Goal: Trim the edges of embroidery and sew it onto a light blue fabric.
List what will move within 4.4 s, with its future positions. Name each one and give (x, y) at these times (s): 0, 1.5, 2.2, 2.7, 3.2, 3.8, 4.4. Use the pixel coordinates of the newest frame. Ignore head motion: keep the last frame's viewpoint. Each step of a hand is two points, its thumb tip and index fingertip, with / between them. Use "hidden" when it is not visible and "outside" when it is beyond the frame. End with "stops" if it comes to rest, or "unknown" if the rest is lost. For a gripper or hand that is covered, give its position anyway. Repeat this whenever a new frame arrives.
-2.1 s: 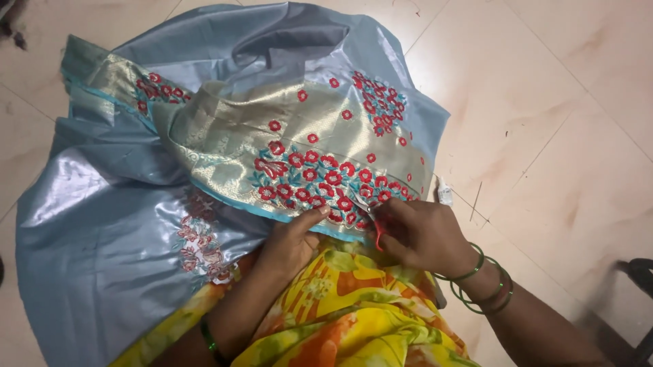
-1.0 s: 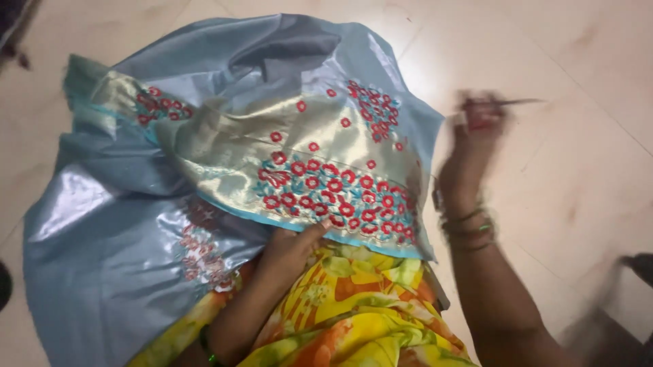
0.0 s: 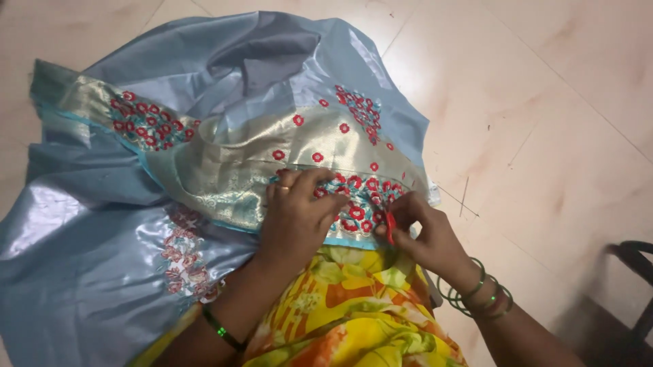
small red-handled scissors: (388, 214) (395, 213) (356, 216) (385, 227) (378, 208) (405, 192) hidden
left hand: (341, 212)/(347, 199) (347, 210)/(341, 190) (339, 195)/(331, 192) (307, 174)/(301, 181) (350, 221)/(339, 183) (350, 205)/(352, 194) (354, 189)/(347, 187)
right hand: (387, 231)/(394, 216) (404, 230)/(404, 211) (370, 237)/(371, 218) (403, 243)/(392, 225) (393, 231)/(387, 213) (408, 213)/(412, 197) (384, 249)/(379, 239)

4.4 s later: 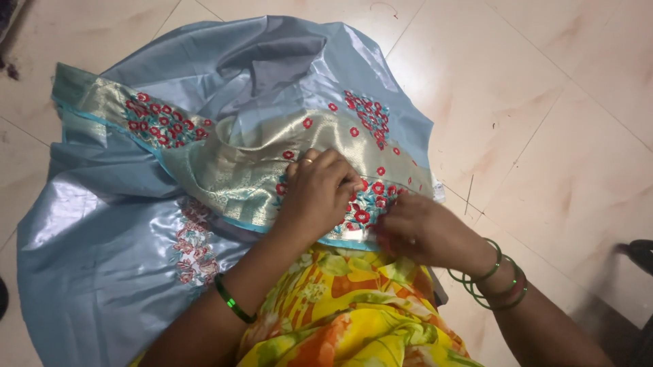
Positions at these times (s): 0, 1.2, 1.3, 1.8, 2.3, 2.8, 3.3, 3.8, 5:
small red-handled scissors: hidden (384, 167) (480, 96) (380, 195) (359, 190) (366, 206) (358, 202) (423, 187) (361, 204)
light blue satin fabric with embroidered gold border: (234, 171) (238, 166) (239, 162) (239, 153) (232, 159) (229, 163) stops
left hand: (359, 186)/(352, 184) (301, 229)/(298, 241) (301, 222)/(298, 225) (307, 187)/(292, 206) (326, 199)/(320, 187) (326, 206)/(314, 180) (329, 208)/(320, 185) (322, 205)/(319, 199) (320, 207)/(318, 192)
right hand: (389, 246)/(384, 235) (398, 173)/(380, 171) (454, 116)/(452, 110) (392, 217)/(385, 195) (370, 212)/(363, 192) (384, 223)/(379, 197) (375, 224)/(366, 200) (409, 201)/(413, 183) (379, 225)/(366, 198)

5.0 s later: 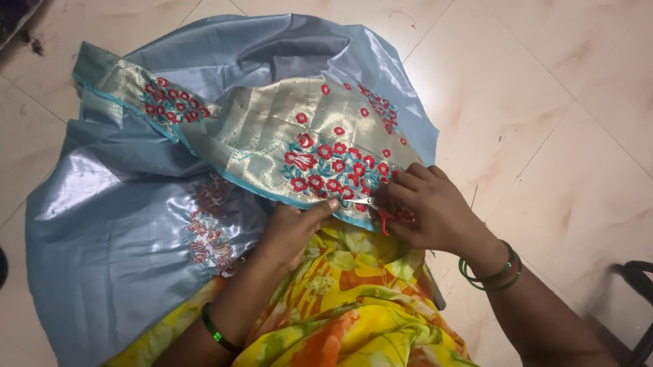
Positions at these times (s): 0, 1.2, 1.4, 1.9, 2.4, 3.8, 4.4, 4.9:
small red-handled scissors: (374, 204) (381, 196) (388, 201) (390, 197) (370, 212) (384, 210) (371, 212) (386, 232)
left hand: (332, 204)/(330, 190) (337, 206)/(334, 191) (335, 207)/(335, 198) (336, 208)/(335, 211) (338, 207)/(338, 200) (327, 192)/(329, 189) (340, 199)/(332, 180) (339, 198)/(333, 178)
right hand: (391, 226)/(380, 198) (394, 215)/(387, 198) (399, 220)/(394, 199) (397, 212)/(399, 193) (385, 237)/(385, 214) (398, 228)/(396, 205) (382, 235)/(381, 210) (396, 240)/(386, 222)

